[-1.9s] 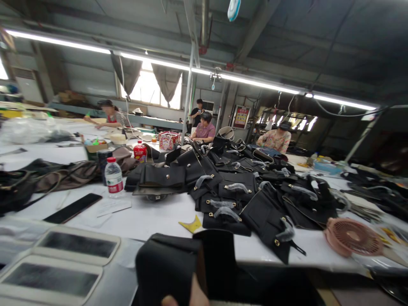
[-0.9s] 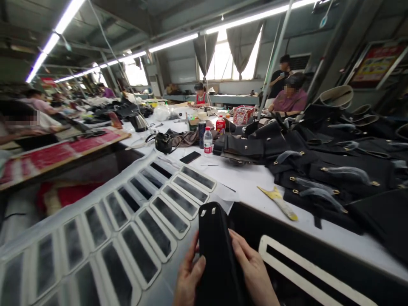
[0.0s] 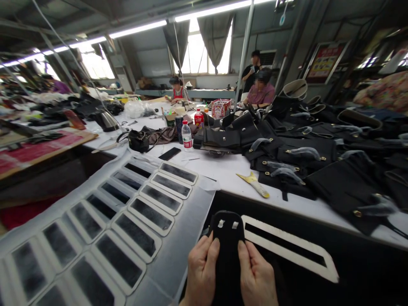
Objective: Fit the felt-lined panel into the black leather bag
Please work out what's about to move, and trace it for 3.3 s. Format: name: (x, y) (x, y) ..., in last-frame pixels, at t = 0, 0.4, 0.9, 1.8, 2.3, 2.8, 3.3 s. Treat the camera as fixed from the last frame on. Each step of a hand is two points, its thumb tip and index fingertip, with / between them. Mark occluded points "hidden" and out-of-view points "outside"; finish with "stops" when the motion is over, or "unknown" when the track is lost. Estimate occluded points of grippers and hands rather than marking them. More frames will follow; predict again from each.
black leather bag: (228, 274) (230, 281) (229, 273) (231, 270) (239, 264) (233, 279) (224, 280)
black felt-lined panel: (228, 255) (230, 261) (230, 260) (228, 262) (230, 269) (232, 277) (224, 270)
left hand: (216, 240)/(226, 234) (213, 239)/(214, 222) (216, 231)/(229, 231) (210, 230)/(229, 238) (220, 234)/(229, 244) (204, 232)/(225, 240) (213, 229)/(216, 225)
right hand: (239, 243)/(232, 247) (240, 252)/(233, 252) (240, 247)/(243, 221) unknown

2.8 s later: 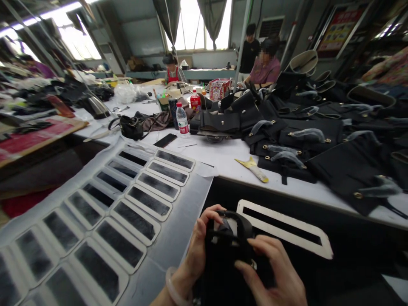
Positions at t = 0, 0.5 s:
black leather bag: (229, 263) (221, 264)
black felt-lined panel: (228, 262) (221, 254)
left hand: (200, 219)/(222, 226) (210, 216)/(213, 210)

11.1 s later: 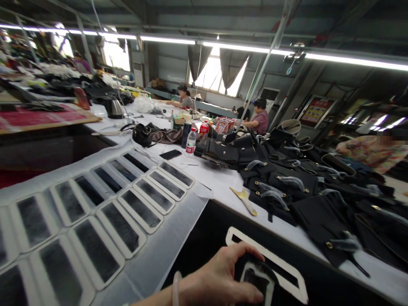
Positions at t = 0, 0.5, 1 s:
black leather bag: (258, 285) outside (248, 284)
black felt-lined panel: (257, 285) outside (249, 266)
left hand: outside/(263, 264) (263, 297)/(263, 259) (233, 228)/(257, 239)

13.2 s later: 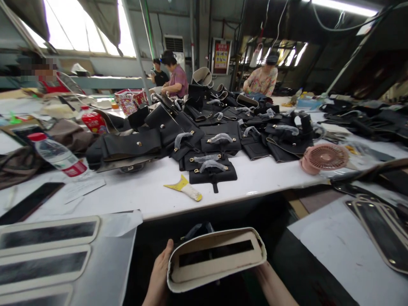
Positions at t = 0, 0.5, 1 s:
left hand: (177, 239)/(183, 255) (178, 250)/(181, 256) (172, 260)/(164, 285)

